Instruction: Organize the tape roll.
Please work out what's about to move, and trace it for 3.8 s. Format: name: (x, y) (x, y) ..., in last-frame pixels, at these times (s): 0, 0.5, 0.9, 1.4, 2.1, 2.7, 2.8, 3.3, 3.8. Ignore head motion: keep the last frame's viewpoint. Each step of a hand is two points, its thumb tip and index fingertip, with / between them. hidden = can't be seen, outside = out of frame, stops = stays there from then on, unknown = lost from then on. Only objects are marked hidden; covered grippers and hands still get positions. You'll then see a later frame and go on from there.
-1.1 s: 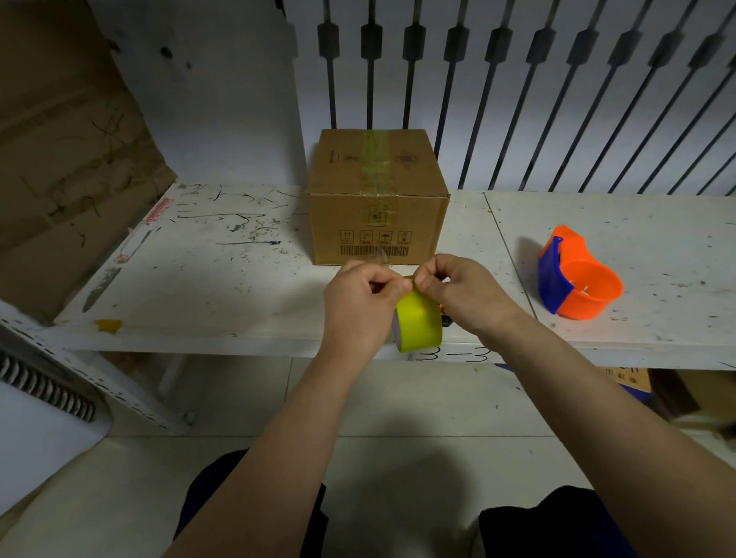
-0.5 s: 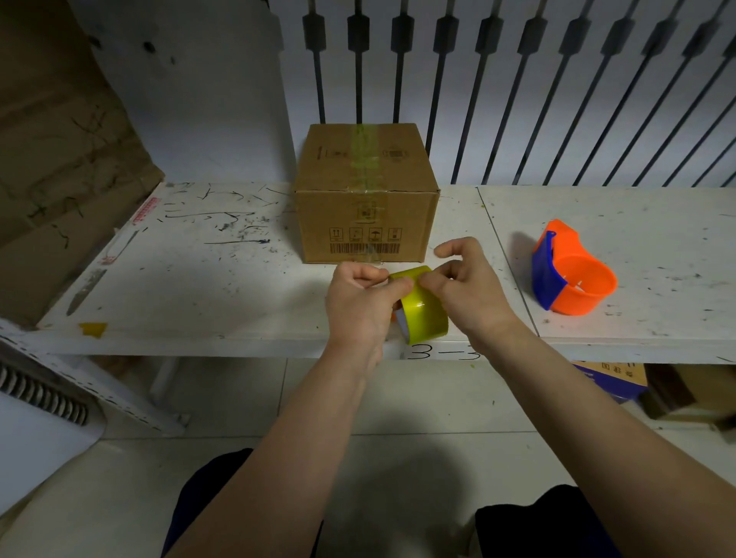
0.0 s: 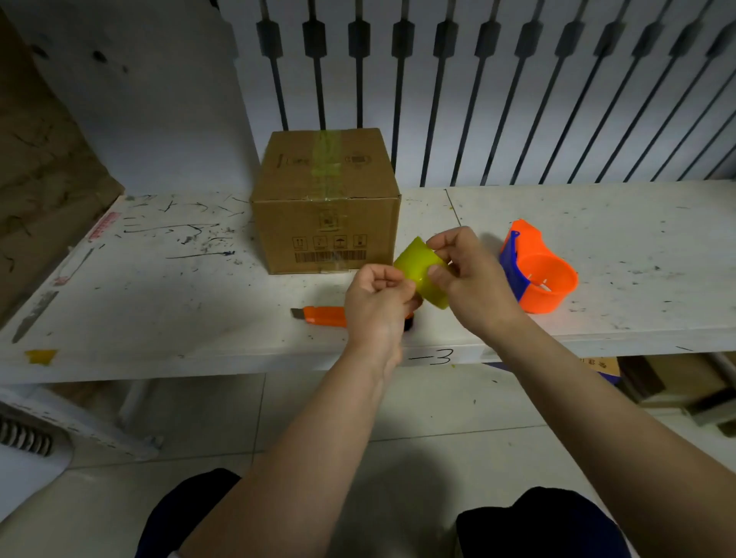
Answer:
yellow-green tape roll: (422, 272) (561, 232) (573, 261) (599, 275) stops
orange utility knife: (338, 316) (338, 316) (338, 316) (338, 316) (352, 317) (438, 279) (449, 276) (473, 283) (461, 259)
left hand: (412, 284)/(404, 274) (467, 266)/(474, 261) (470, 273)/(476, 266) (462, 274)/(470, 268) (328, 306)/(333, 298) (385, 295)/(392, 292) (398, 292)/(406, 292) (421, 288)/(429, 288) (430, 278)/(438, 279)
right hand: (428, 265)/(425, 243) (585, 231)/(576, 208) (586, 269)/(570, 258) (572, 246)/(554, 236) (353, 324)/(354, 304) (434, 285)/(447, 300) (447, 283)/(455, 296) (470, 291)/(470, 291) (472, 275)/(465, 240)

